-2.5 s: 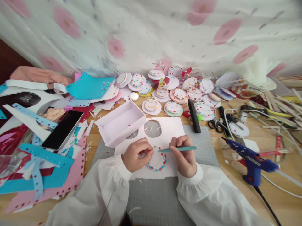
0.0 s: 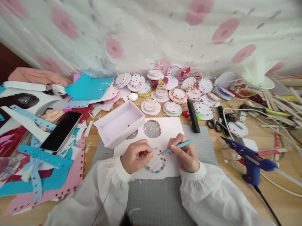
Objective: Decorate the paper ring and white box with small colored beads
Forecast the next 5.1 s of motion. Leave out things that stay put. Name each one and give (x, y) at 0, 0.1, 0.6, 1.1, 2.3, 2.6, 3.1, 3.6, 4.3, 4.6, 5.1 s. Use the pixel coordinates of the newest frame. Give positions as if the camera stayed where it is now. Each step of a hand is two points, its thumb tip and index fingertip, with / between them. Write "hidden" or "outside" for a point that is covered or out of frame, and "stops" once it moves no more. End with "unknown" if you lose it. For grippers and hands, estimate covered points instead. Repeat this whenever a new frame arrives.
teal tweezers: (176, 148) (176, 148) (175, 147) (175, 146) (178, 139) (180, 136) (162, 134) (140, 130) (181, 142) (176, 145) (176, 145)
left hand: (152, 154)/(151, 158) (152, 154)/(152, 159) (152, 153)/(152, 159) (152, 154)/(152, 159) (138, 134)/(148, 140) (127, 131)/(136, 137) (134, 139)/(137, 144) (133, 139)/(136, 145) (147, 142)/(150, 143) (155, 147)/(156, 144) (153, 145)/(155, 145)

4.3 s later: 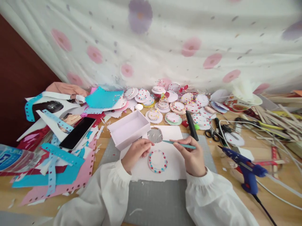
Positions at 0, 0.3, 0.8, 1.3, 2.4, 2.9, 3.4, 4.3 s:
teal tweezers: (180, 144) (176, 147) (176, 148) (176, 148) (178, 151) (151, 158) (143, 157) (145, 162)
blue hot glue gun: (246, 166) (246, 166) (246, 166) (246, 166) (246, 166) (246, 166) (246, 168) (180, 137)
left hand: (151, 143)/(154, 145) (158, 148)/(158, 146) (156, 147)/(158, 147) (157, 147)/(159, 149) (156, 145)/(158, 151) (149, 139)/(149, 147) (149, 141)/(145, 150) (154, 147)/(146, 154)
right hand: (174, 144)/(182, 145) (171, 147)/(178, 148) (171, 147)/(178, 148) (171, 148)/(178, 149) (173, 150)/(177, 154) (177, 173)/(172, 166) (237, 174)/(249, 174) (176, 146)/(181, 142)

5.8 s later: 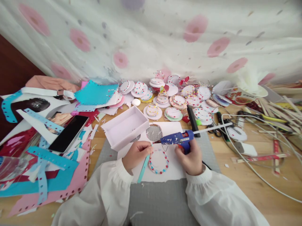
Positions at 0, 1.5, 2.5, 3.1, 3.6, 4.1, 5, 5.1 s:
teal tweezers: (144, 166) (150, 163) (186, 142) (176, 143) (175, 144) (174, 144) (176, 143) (177, 143)
blue hot glue gun: (178, 139) (243, 163) stops
left hand: (153, 148)/(147, 157) (151, 144)/(151, 155) (148, 143)/(148, 155) (154, 153)/(153, 159) (154, 153)/(154, 159) stops

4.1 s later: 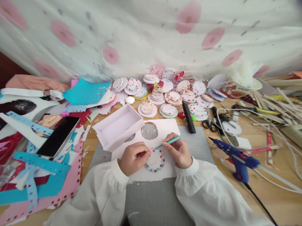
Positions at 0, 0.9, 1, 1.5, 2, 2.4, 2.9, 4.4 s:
teal tweezers: (168, 143) (171, 141) (171, 142) (171, 144) (173, 146) (170, 147) (180, 140) (131, 140)
white open box: (118, 127) (118, 127) (118, 127) (118, 127) (118, 127) (118, 127) (118, 127) (126, 130)
left hand: (149, 153)/(150, 158) (149, 153)/(150, 158) (149, 152)/(150, 158) (150, 152)/(150, 158) (150, 151)/(150, 157) (150, 152)/(150, 157) (149, 152)/(150, 158) (134, 141)/(134, 146)
right hand: (164, 143)/(165, 144) (166, 141)/(168, 142) (166, 142)/(168, 142) (165, 144)/(165, 146) (167, 146)/(167, 147) (164, 149)/(164, 149) (175, 139)/(176, 140) (133, 141)/(131, 141)

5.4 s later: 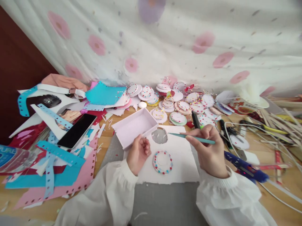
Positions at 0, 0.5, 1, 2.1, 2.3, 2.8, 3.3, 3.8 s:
teal tweezers: (193, 138) (186, 149) (181, 152) (183, 156) (159, 152) (153, 157) (148, 160) (147, 166)
blue hot glue gun: (244, 168) (244, 168) (244, 168) (244, 168) (244, 168) (244, 168) (264, 178) (191, 146)
left hand: (145, 135)/(148, 143) (163, 154)/(164, 153) (161, 151)/(161, 149) (162, 147)/(163, 155) (156, 142)/(153, 152) (152, 141)/(153, 149) (153, 145)/(151, 153) (156, 152)/(152, 160)
right hand: (187, 136)/(204, 138) (183, 146)/(196, 149) (177, 150)/(190, 152) (177, 152)/(189, 161) (163, 156)/(160, 159) unknown

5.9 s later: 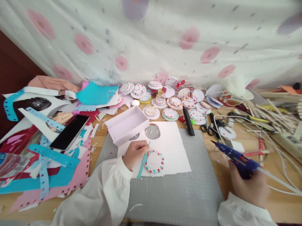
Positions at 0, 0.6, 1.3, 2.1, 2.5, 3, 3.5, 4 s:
teal tweezers: (143, 163) (145, 161) (165, 140) (172, 142) (171, 143) (172, 144) (173, 143) (174, 142)
left hand: (150, 147)/(147, 156) (148, 144)/(148, 154) (145, 141)/(146, 152) (153, 151)/(153, 158) stops

